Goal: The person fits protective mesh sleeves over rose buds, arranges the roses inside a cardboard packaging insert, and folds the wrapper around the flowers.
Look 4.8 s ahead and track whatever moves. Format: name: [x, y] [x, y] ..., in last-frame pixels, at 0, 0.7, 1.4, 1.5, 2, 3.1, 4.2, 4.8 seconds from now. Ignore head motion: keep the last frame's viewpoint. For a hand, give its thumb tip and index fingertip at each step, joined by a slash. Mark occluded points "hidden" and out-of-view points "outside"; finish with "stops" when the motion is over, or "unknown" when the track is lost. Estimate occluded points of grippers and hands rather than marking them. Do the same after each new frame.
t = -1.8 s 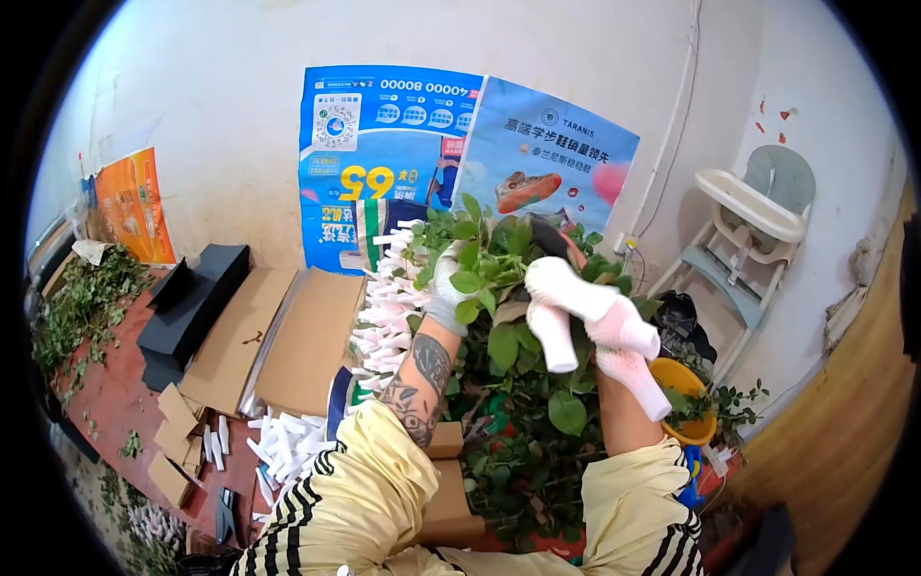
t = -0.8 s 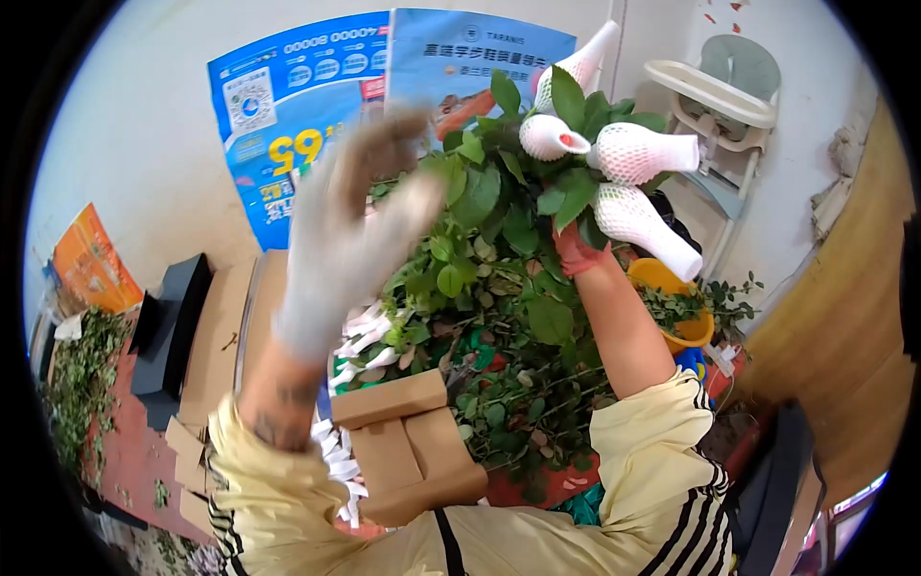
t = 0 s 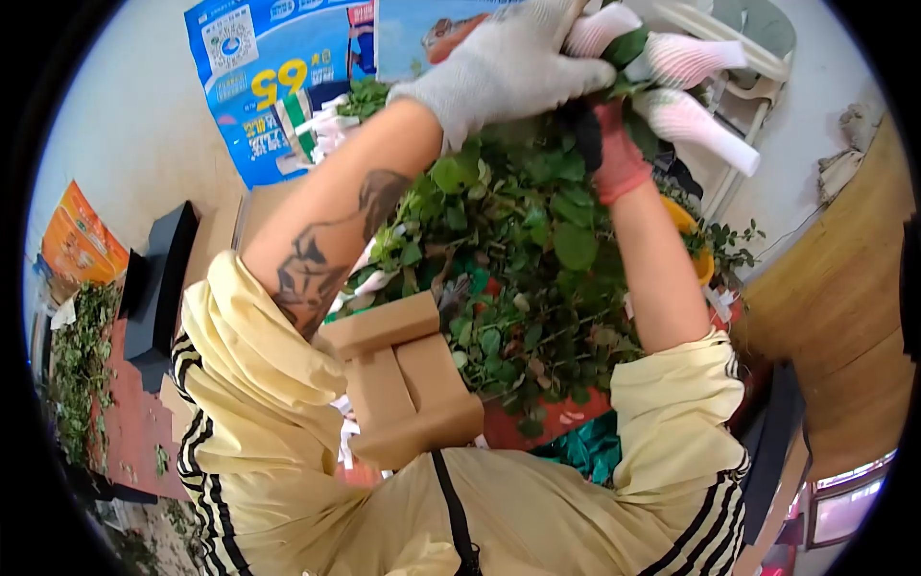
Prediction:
bunch of pink roses: [619, 79] [697, 65] [744, 107] [760, 114] [827, 180] [143, 541] outside outside
single leafy rose stem: hidden [544, 199] [543, 171] [547, 150] [541, 119] hidden hidden hidden
left hand: [605, 74]/outside [500, 197]/[506, 179] [498, 161]/[496, 159] [500, 148]/[497, 146] [510, 129]/[505, 125] unknown
right hand: [567, 75]/[563, 48] [713, 49]/[712, 28] [771, 81]/[775, 62] [781, 96]/[789, 79] [807, 178]/[820, 170] unknown

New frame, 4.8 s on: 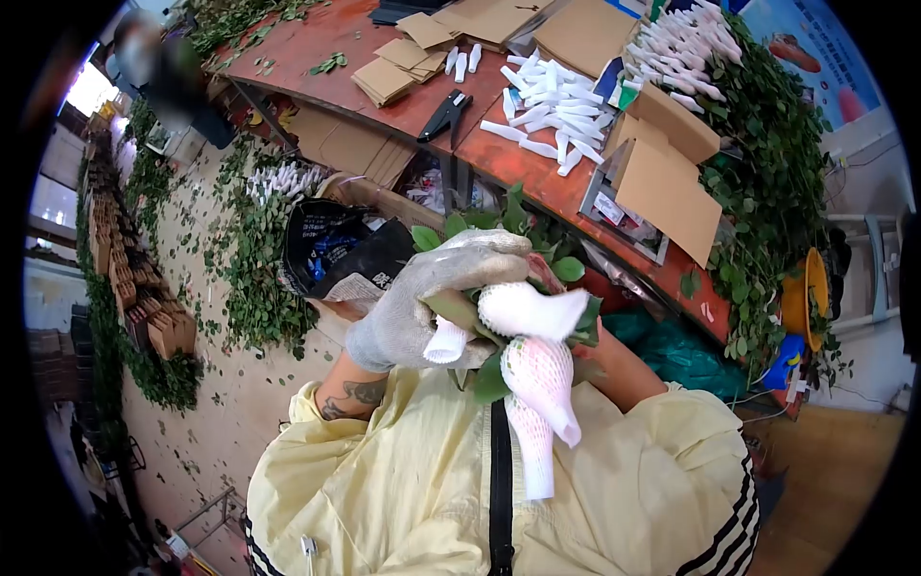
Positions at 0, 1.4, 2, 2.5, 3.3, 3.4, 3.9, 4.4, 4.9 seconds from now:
bunch of pink roses: [511, 324] [516, 266] [562, 326] [588, 345] [773, 368] [801, 411] [893, 266] [679, 160] [690, 148]
white mesh sleeve: hidden hidden hidden hidden hidden hidden hidden [652, 127] [658, 148]
left hand: [488, 360]/[523, 274] [507, 257]/[497, 194] [537, 373]/[560, 326] [551, 377]/[583, 339] [624, 197]/[638, 148] [652, 139]/[664, 109] [654, 180]/[652, 168] [652, 172]/[647, 162] [654, 145]/[666, 131]
right hand: [467, 328]/[450, 268] [514, 294]/[480, 263] [521, 283]/[463, 267] [529, 316]/[479, 271] [826, 312]/[814, 293] [853, 337]/[848, 323] [891, 234]/[890, 230] [690, 161]/[688, 147] [706, 175]/[705, 149]

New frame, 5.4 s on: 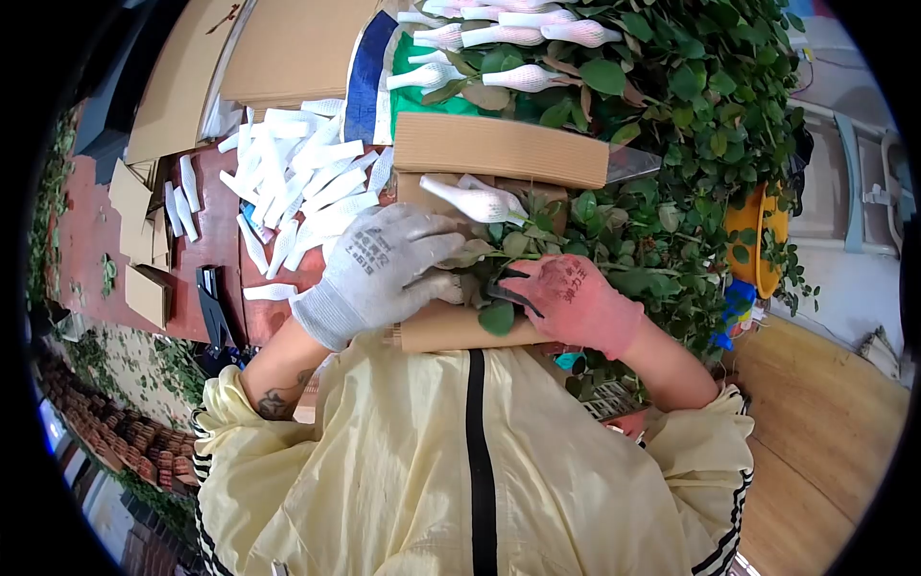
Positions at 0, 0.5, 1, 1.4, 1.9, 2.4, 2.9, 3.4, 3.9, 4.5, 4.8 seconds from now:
bunch of pink roses: [525, 248] [503, 256] [556, 262] [554, 263] [556, 265] [557, 251] [555, 249] [535, 261] [546, 266] [560, 262] [540, 264]
white mesh sleeve: [475, 200] [475, 200] [475, 200] [475, 200] [475, 200] [475, 200] [475, 200] [475, 200] [475, 200] [549, 215] [481, 204]
left hand: [438, 285]/[453, 244] [425, 293]/[442, 259] [463, 272]/[489, 219] [465, 298]/[490, 237] [462, 297]/[481, 250] [464, 296]/[474, 252] [474, 287]/[490, 233] [471, 298]/[487, 274] [462, 293]/[472, 249] [469, 219]/[482, 194] [441, 233]/[438, 219]
right hand: [527, 311]/[509, 281] [500, 272]/[483, 240] [615, 278]/[625, 221] [593, 303]/[602, 251] [597, 309]/[598, 274] [620, 264]/[606, 234] [622, 280]/[607, 248] [552, 247]/[545, 210] [592, 252]/[579, 217] [613, 239]/[625, 202] [562, 225]/[554, 196]

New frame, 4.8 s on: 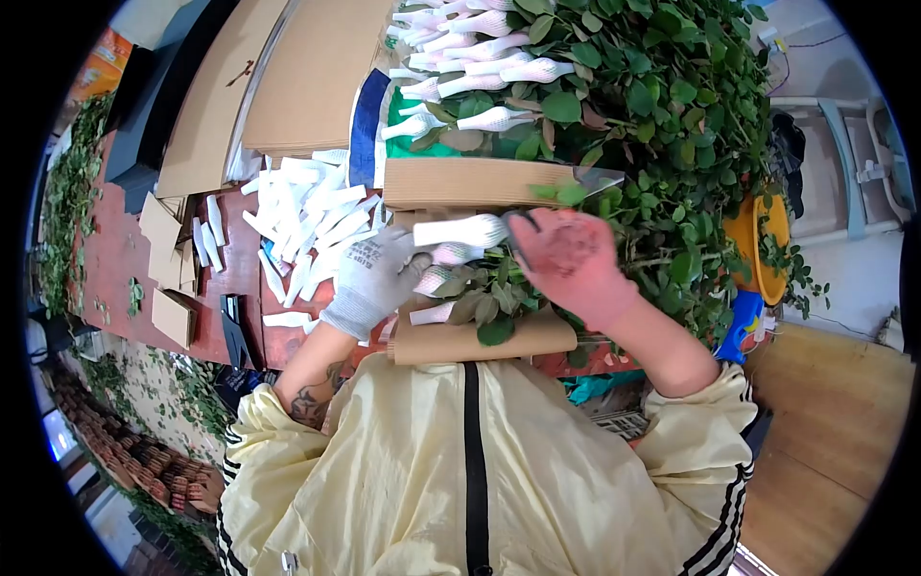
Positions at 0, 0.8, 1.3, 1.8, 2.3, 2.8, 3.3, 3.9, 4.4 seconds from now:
bunch of pink roses: [515, 281] [498, 265] [514, 268] [498, 260] [498, 271] [501, 263] [488, 263] stops
white mesh sleeve: [460, 232] [440, 224] stops
left hand: [428, 259]/[426, 247] [410, 250]/[413, 235] [414, 258]/[427, 242] [413, 284]/[412, 277] [408, 282]/[419, 264] [434, 286]/[446, 251] [436, 284]/[453, 247] [409, 262]/[403, 261] [418, 270]/[403, 270]
right hand: [530, 243]/[520, 218] [511, 288]/[496, 267] [545, 291]/[546, 250] [533, 275]/[519, 236] [511, 255]/[497, 245] [500, 306]/[481, 281] [474, 315]/[469, 287] [477, 319]/[462, 289] [480, 319]/[468, 293]

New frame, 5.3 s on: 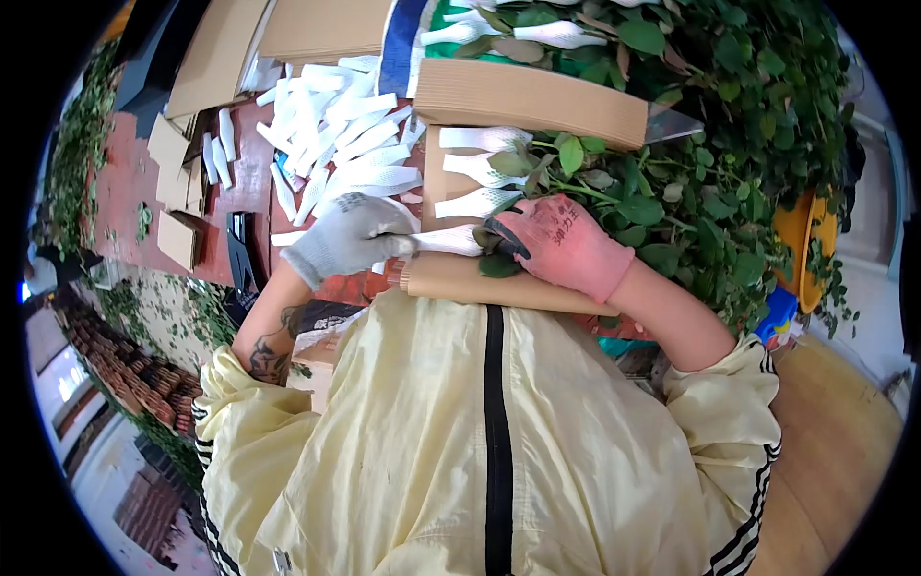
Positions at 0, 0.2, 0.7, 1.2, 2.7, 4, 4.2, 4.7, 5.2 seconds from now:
bunch of pink roses: [547, 194] [548, 196] [539, 197] [526, 202] [535, 203] [543, 209] [541, 208] [533, 202] [525, 203]
white mesh sleeve: [481, 170] [481, 170] [481, 170] [481, 170] [481, 170] [454, 184] hidden hidden hidden
left hand: [405, 244]/[399, 243] [361, 227]/[358, 208] [478, 309]/[483, 258] [478, 309]/[482, 265] [496, 305]/[479, 246] [393, 193]/[391, 183] [349, 189]/[344, 162] [479, 243]/[479, 190] [475, 243]/[480, 189]
right hand: [519, 248]/[504, 220] [516, 253]/[510, 230] [530, 247]/[519, 211] [516, 241]/[506, 209] [524, 222]/[515, 179] [530, 210]/[514, 175] [531, 208]/[514, 180] [532, 190]/[532, 153] [517, 183]/[512, 153]

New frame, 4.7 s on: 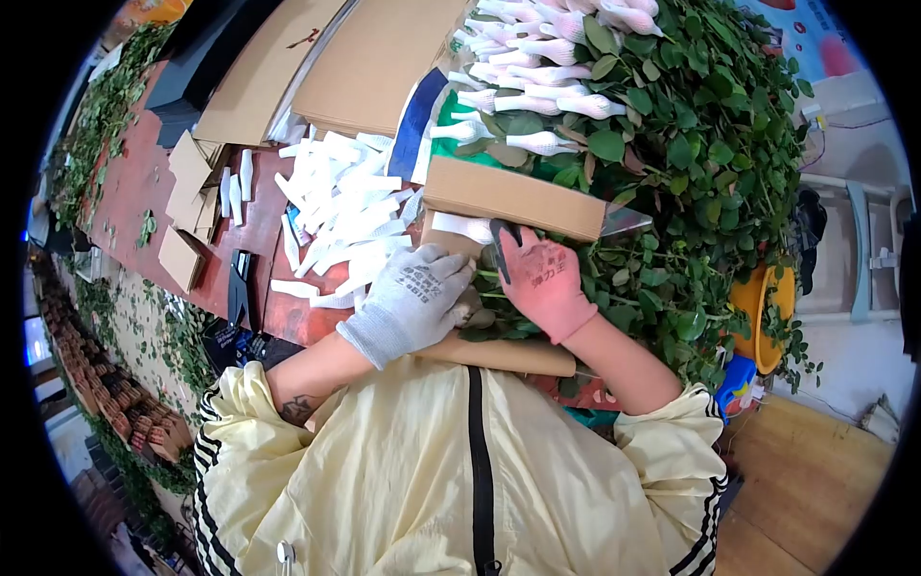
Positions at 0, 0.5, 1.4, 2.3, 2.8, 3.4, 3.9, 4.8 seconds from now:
left hand: [461, 311]/[465, 268] [458, 311]/[465, 268] [375, 237]/[383, 216] [459, 339]/[456, 314] [449, 338]/[446, 316] [460, 314]/[460, 280] [463, 314]/[463, 284] [463, 280]/[467, 235]
right hand: [507, 272]/[510, 242] [495, 265]/[493, 240] [500, 258]/[496, 244] [495, 290]/[492, 260] [500, 287]/[493, 258] [501, 276]/[498, 246] [510, 268]/[502, 238] [498, 276]/[506, 240]

